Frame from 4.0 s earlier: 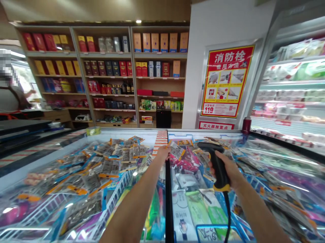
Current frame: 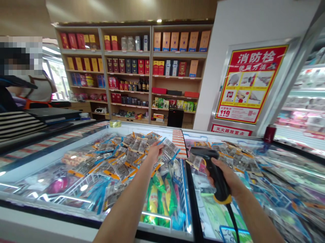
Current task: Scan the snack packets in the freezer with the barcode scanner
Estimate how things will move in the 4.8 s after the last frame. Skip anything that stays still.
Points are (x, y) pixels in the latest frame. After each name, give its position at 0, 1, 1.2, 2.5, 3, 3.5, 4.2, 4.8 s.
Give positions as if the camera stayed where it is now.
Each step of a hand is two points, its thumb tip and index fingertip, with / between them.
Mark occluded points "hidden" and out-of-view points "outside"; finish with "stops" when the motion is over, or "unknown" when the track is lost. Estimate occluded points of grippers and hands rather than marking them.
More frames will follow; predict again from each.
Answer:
black and yellow barcode scanner: hidden (213, 183) (213, 183) (218, 173) (214, 175) (210, 181) (207, 178) (215, 173)
blue-edged snack packet: (169, 149) (161, 146) (161, 146) (176, 154) (169, 146) (167, 145) (165, 144) (159, 142)
left hand: (164, 146)/(162, 143) (159, 139)/(157, 139) (159, 139)/(157, 139) (178, 156)/(178, 156) (168, 144)/(170, 145) unknown

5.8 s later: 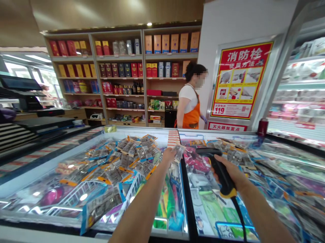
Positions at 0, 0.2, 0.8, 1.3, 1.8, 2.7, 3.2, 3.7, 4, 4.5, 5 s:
black and yellow barcode scanner: (219, 171) (206, 174) (202, 177) (200, 176) (199, 176) (197, 176) (200, 174) (220, 164) (229, 160) (233, 159) (230, 161)
orange-edged snack packet: (178, 153) (161, 144) (158, 144) (158, 143) (158, 143) (158, 143) (158, 143) (149, 139) stops
orange-edged snack packet: hidden hidden hidden hidden hidden hidden hidden (215, 159) (215, 159) (215, 159) (209, 154)
left hand: (177, 152)/(175, 152) (161, 147)/(161, 146) (157, 146)/(157, 145) (158, 145)/(157, 144) (157, 144)/(156, 144) (157, 145)/(156, 143) (157, 144)/(157, 143) (149, 145)/(146, 136) (193, 156)/(196, 150) (211, 171)/(213, 172) (208, 162)/(207, 160)
right hand: (213, 157)/(211, 164) (200, 159)/(198, 167) (195, 162)/(192, 169) (194, 161)/(191, 168) (192, 162)/(188, 167) (191, 162)/(188, 167) (195, 159)/(193, 166) unknown

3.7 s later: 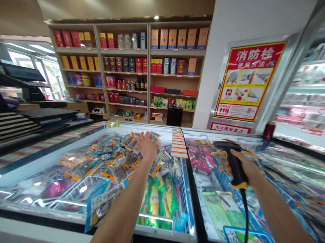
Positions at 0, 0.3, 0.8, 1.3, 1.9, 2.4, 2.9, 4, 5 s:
black and yellow barcode scanner: (230, 167) (240, 163) (244, 162) (240, 164) (208, 178) (217, 173) (278, 180) (211, 172) (216, 183)
orange-edged snack packet: (221, 159) (221, 159) (221, 159) (216, 155) (167, 143) (156, 139) (156, 142) hidden hidden
blue-edged snack packet: hidden hidden hidden hidden hidden hidden (228, 160) (168, 152) (166, 155)
left hand: (154, 142)/(151, 133) (199, 157)/(203, 150) (218, 173)/(219, 173) (214, 164)/(213, 161) (167, 148)/(167, 145) (158, 144)/(157, 141) (223, 173)/(219, 162) (164, 145)/(163, 144) (163, 145)/(165, 142)

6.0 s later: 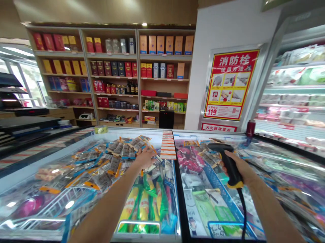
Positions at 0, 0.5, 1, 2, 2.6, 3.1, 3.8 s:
black and yellow barcode scanner: (229, 164) (240, 166) (238, 167) (178, 171) (181, 173) (181, 173) (190, 167)
clear snack packet: hidden (210, 158) (206, 158) (152, 140) (152, 143) (152, 143) (145, 143)
left hand: (155, 160)/(158, 157) (204, 157)/(199, 152) (204, 165)/(204, 159) (153, 144)/(154, 143) (152, 144)/(153, 142) (153, 145)/(153, 142) (147, 145)/(145, 140)
right hand: (223, 153)/(220, 157) (236, 155)/(234, 159) (234, 156)/(229, 158) (174, 156)/(171, 162) (177, 157)/(173, 163) (178, 158)/(174, 163) (190, 155)/(185, 162)

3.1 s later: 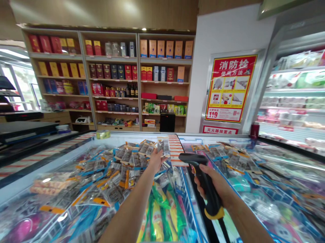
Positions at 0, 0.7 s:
black and yellow barcode scanner: (205, 182) (210, 175)
clear snack packet: (164, 148) (155, 148)
left hand: (164, 150)/(163, 147) (157, 150)/(154, 145)
right hand: (198, 165)/(194, 171) (208, 161)/(204, 169)

